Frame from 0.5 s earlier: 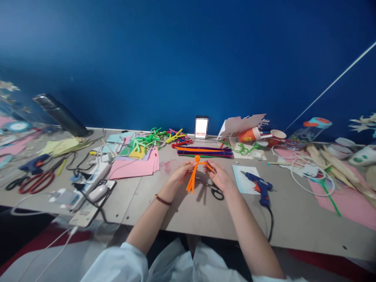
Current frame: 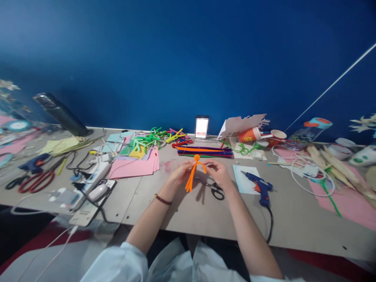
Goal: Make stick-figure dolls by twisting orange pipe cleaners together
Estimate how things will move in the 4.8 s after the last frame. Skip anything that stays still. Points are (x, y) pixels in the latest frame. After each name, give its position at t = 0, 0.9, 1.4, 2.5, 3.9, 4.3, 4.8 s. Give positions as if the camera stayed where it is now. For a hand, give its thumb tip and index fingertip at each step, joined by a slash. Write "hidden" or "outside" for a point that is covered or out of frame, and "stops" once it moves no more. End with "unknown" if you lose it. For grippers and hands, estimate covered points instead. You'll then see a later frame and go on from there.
right hand: (204, 167)/(204, 164) (208, 163)/(210, 161) (210, 160)/(211, 160) (207, 162)/(204, 162) (206, 163)/(205, 162) (204, 164)/(202, 164) (203, 166)/(200, 162)

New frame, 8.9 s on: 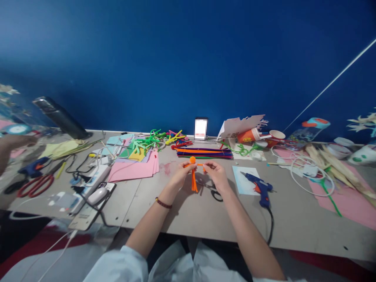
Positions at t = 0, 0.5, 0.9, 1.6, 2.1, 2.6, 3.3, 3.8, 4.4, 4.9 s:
right hand: (203, 165)/(203, 166) (203, 167)/(199, 165) (203, 170)/(195, 165) (205, 167)/(199, 167) (204, 168)/(203, 169) (203, 167)/(207, 170) (205, 165)/(205, 160) (206, 166)/(202, 166) (205, 168)/(202, 168) (203, 168)/(205, 171)

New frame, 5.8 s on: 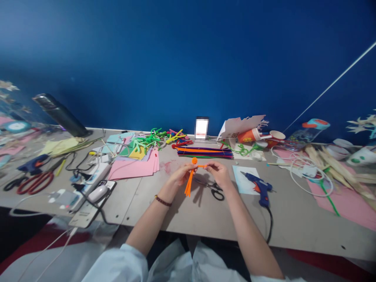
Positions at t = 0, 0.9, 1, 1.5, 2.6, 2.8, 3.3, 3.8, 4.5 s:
orange pipe cleaner stick figure: (192, 172) (191, 171) (191, 171) (193, 171) (193, 169) (193, 170) (193, 170) (195, 155) (189, 166)
left hand: (198, 166)/(196, 169) (197, 166)/(196, 169) (197, 166)/(196, 169) (199, 166)/(197, 169) (199, 164)/(196, 167) (199, 165)/(196, 168) (200, 165)/(197, 166) (194, 159)/(201, 167) (195, 160)/(200, 166)

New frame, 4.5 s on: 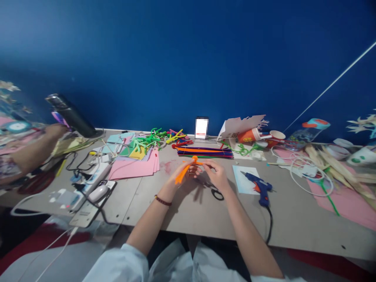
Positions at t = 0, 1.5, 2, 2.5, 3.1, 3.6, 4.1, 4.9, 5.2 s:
black-handled scissors: (211, 187) (211, 187) (211, 187) (211, 187) (218, 188) (206, 181) stops
left hand: (196, 160)/(200, 166) (200, 164)/(199, 166) (200, 165)/(198, 167) (194, 160)/(193, 163) (196, 162)/(194, 164) (192, 160)/(190, 162) (195, 162)/(194, 165) (199, 166)/(197, 172) (199, 166)/(198, 171)
right hand: (205, 165)/(201, 165) (203, 165)/(201, 166) (203, 165)/(201, 166) (218, 182)/(215, 183) (223, 194)/(223, 192) (208, 185)/(204, 191) (205, 185)/(200, 191) (204, 183)/(204, 190) (203, 184)/(205, 190)

